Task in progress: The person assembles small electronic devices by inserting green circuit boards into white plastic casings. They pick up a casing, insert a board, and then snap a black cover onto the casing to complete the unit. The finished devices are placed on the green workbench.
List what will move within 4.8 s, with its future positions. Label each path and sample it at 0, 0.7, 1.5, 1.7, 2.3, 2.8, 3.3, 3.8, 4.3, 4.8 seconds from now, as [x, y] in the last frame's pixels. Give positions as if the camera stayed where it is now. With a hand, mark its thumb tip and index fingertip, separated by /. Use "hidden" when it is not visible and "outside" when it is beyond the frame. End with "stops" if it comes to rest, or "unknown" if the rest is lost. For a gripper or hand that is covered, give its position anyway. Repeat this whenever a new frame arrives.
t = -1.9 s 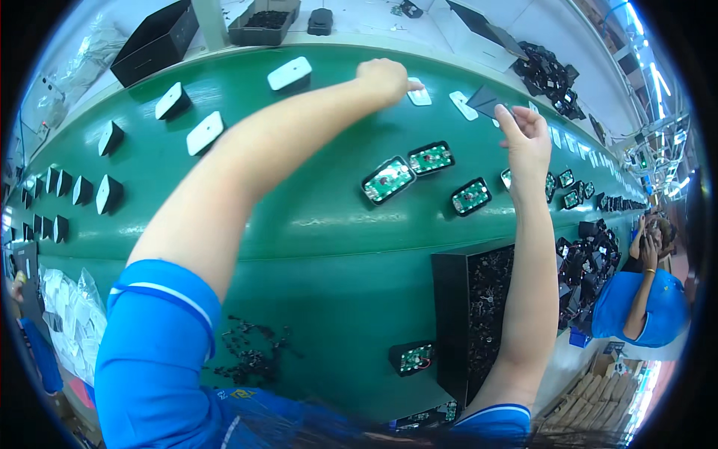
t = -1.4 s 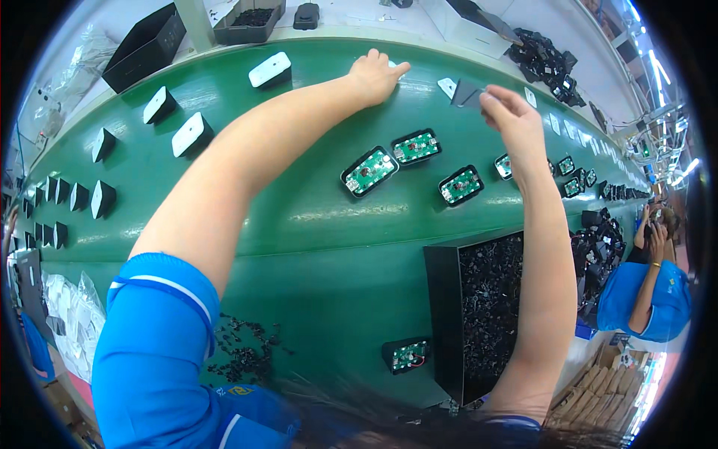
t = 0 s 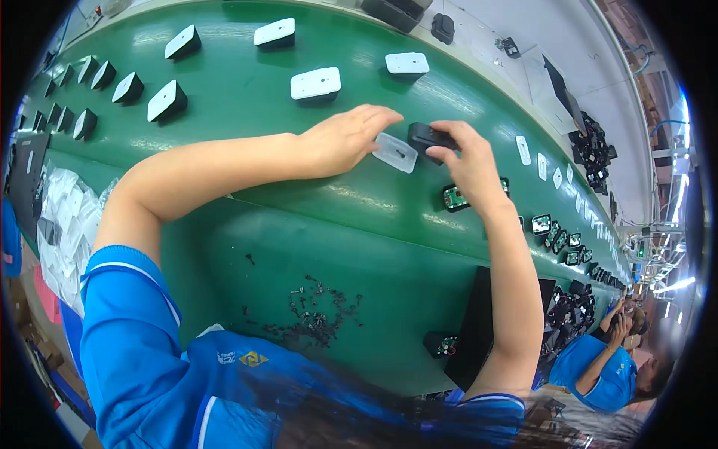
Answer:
black casing with green circuit board: [431, 139] [392, 149] [286, 170] [279, 167] [274, 159] stops
white plastic cover: [395, 152] [346, 150] [287, 152] [280, 151] [265, 153] stops
black casing with green circuit board: [457, 198] [457, 198] [449, 190] [435, 192] [423, 213] [551, 260] [579, 191] [508, 138] [494, 144] [492, 145]
white plastic cover: [523, 149] [523, 149] [523, 149] [523, 149] [523, 149] [509, 136] [511, 131] [490, 143] [490, 136] [489, 129]
left hand: [371, 148]/[398, 122] [347, 151]/[384, 142] [282, 147]/[273, 151] [274, 148]/[256, 141] [496, 141]/[495, 131] [492, 147]/[505, 148] [500, 136]/[501, 119] [471, 131]/[492, 119] [457, 127]/[490, 130] [469, 143]/[486, 131]
right hand: [433, 150]/[437, 127] [393, 160]/[397, 140] [444, 207]/[446, 171] [429, 200]/[441, 182] [421, 232]/[433, 202] [540, 270]/[559, 244] [580, 199]/[586, 188] [508, 146]/[516, 132] [496, 149]/[498, 137] [491, 144]/[494, 133]

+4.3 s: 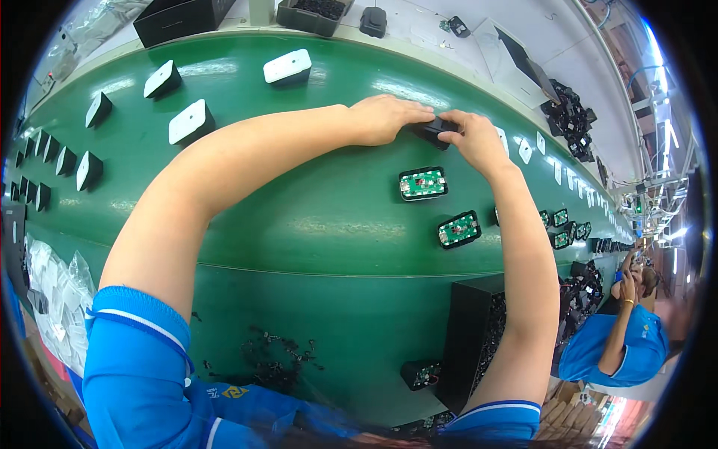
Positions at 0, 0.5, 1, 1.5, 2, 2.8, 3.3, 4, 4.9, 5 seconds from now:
black casing with green circuit board: [435, 130] [435, 133] [421, 117] [388, 106] stops
white plastic cover: [430, 122] [429, 114] [428, 106] [393, 93] stops
black casing with green circuit board: hidden hidden hidden hidden hidden [48, 268] [75, 301] [162, 368] [131, 364] [131, 364]
white plastic cover: hidden hidden hidden hidden hidden hidden [124, 365] [183, 356] [181, 379] [181, 378]
left hand: [389, 121]/[431, 115] [409, 136]/[427, 118] [419, 97]/[405, 101] [405, 73]/[378, 57] [194, 394]/[179, 380] [56, 279]/[46, 271] [135, 368]/[91, 349] [174, 371]/[127, 338] [170, 387]/[164, 372] [170, 385]/[166, 373]
right hand: [442, 136]/[444, 121] [437, 131]/[439, 117] [469, 106]/[475, 96] [531, 387]/[551, 337] [271, 439]/[226, 438] [195, 399]/[179, 386] [152, 390]/[123, 348] [188, 367]/[189, 351] [185, 387]/[183, 363] [183, 387]/[182, 364]

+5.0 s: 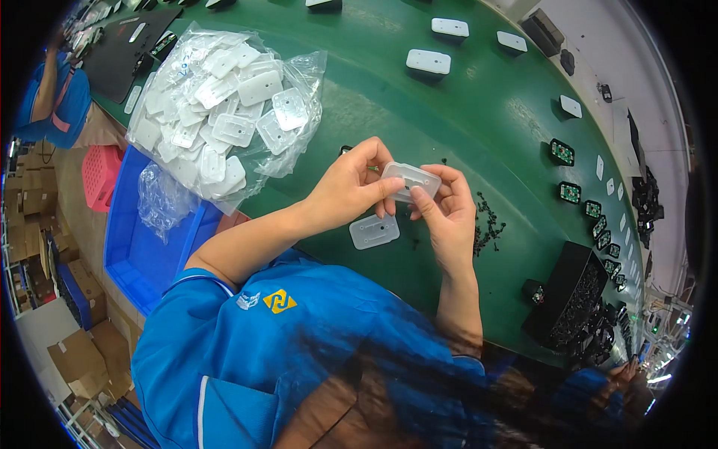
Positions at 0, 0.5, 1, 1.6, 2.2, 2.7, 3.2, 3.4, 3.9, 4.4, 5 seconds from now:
black casing with green circuit board: [349, 152] [349, 152] [349, 152] [363, 173] [373, 175] [379, 180] [376, 176] [378, 183] [416, 203] [368, 177] [368, 177]
white plastic cover: [411, 183] [418, 205] [444, 239] [449, 170] [438, 165] stops
left hand: [401, 183]/[393, 174] [392, 193]/[392, 201] [407, 230]/[404, 235] [358, 196]/[360, 153] [386, 200]/[369, 155] [378, 206]/[388, 158] [366, 189]/[373, 155] [376, 205]/[378, 162] [385, 186]/[406, 180] [362, 170]/[361, 160] [400, 158]/[421, 123]
right hand: [417, 188]/[422, 172] [425, 212]/[424, 178] [444, 264]/[439, 210] [441, 181]/[460, 150] [387, 190]/[393, 177] [394, 193]/[397, 189] [381, 197]/[385, 181] [388, 198]/[393, 188] [434, 210]/[427, 182] [477, 175]/[489, 159] [460, 166]/[463, 174]

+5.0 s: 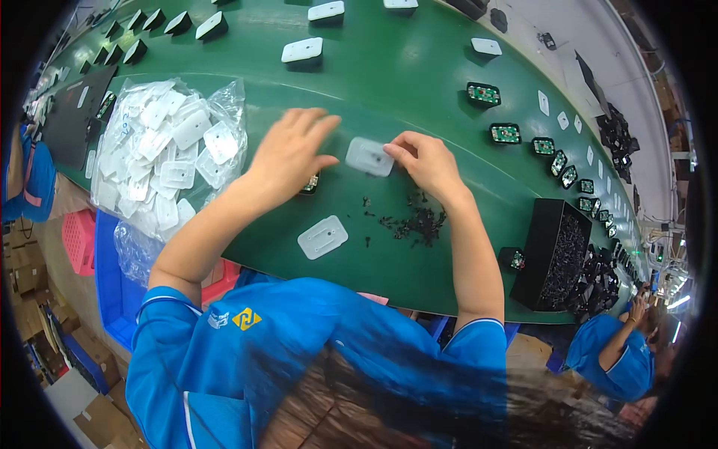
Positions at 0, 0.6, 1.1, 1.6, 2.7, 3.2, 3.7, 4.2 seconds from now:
white plastic cover: [370, 157] [367, 170] [388, 91] [381, 94] hidden [394, 73] stops
black casing with green circuit board: [484, 94] [474, 86] [441, 102] [389, 80] [388, 68] [392, 84] hidden hidden
left hand: [324, 158]/[334, 120] [349, 182]/[357, 153] [373, 101]/[380, 76] [356, 88]/[386, 70] [375, 74]/[374, 59] [386, 68]/[381, 65] [396, 69]/[384, 71] [393, 70]/[382, 70]
right hand: [388, 149]/[395, 156] [473, 96]/[477, 72] [444, 116]/[452, 93] [403, 93]/[399, 69] [391, 68]/[390, 54] [397, 76]/[402, 62] [413, 74]/[408, 66] [405, 72]/[403, 66]

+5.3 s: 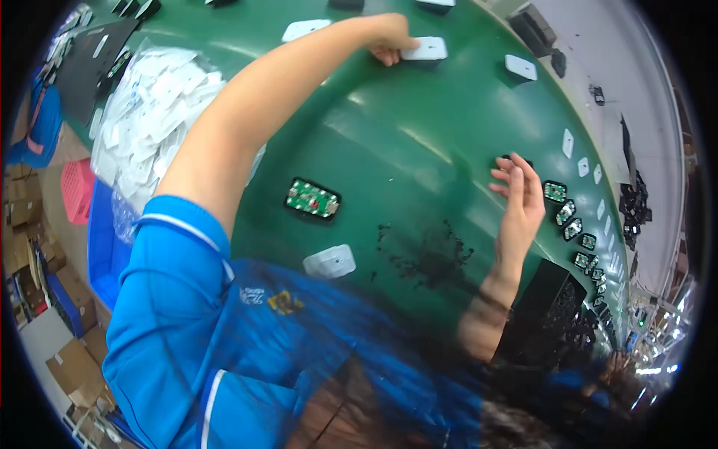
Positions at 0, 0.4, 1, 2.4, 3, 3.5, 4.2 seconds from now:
white plastic cover: [329, 262] [329, 262] [341, 249] [344, 256] [392, 263] [395, 261] [415, 241]
left hand: [420, 46]/[401, 50] [394, 96]/[382, 71] [303, 214]/[292, 179] [341, 254]/[353, 239] [385, 272]/[408, 260] [394, 266]/[404, 259] [398, 257]/[406, 244]
right hand: [516, 168]/[512, 154] [457, 226]/[459, 208] [339, 267]/[351, 238] [417, 221]/[423, 212] [409, 282]/[418, 262] [406, 273]/[416, 267] [421, 271]/[431, 271]

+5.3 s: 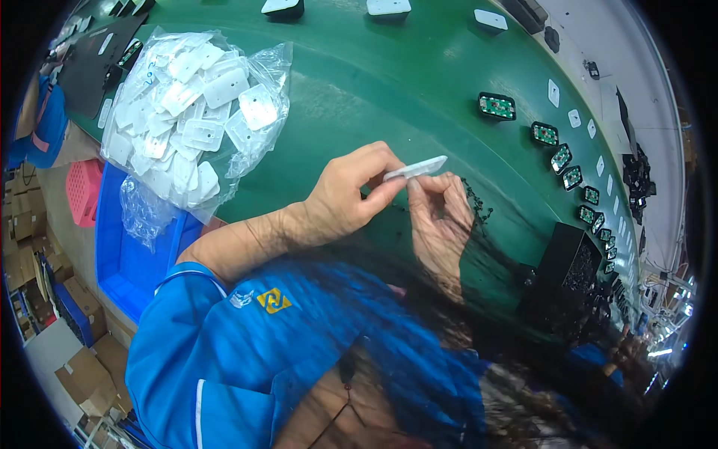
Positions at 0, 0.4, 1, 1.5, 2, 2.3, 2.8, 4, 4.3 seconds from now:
white plastic cover: [415, 169] [412, 183] [405, 193] [376, 125] [368, 120] [373, 112] [386, 104] hidden hidden
black casing with green circuit board: [496, 106] [496, 106] [496, 106] [496, 106] [491, 94] [457, 122] [462, 133] [395, 121] [404, 109]
left hand: [395, 182]/[398, 175] [395, 192]/[395, 188] [392, 198]/[390, 194] [364, 102]/[366, 101] [372, 102]/[367, 85] [376, 130]/[360, 88] [372, 123]/[378, 93] [381, 137]/[396, 104] [398, 110]/[395, 92]
right hand: [411, 184]/[422, 185] [408, 194]/[423, 183] [407, 201]/[417, 191] [457, 132]/[470, 117] [485, 108]/[498, 91] [469, 128]/[479, 114] [473, 147]/[477, 118] [419, 131]/[414, 100] [416, 111]/[416, 78]

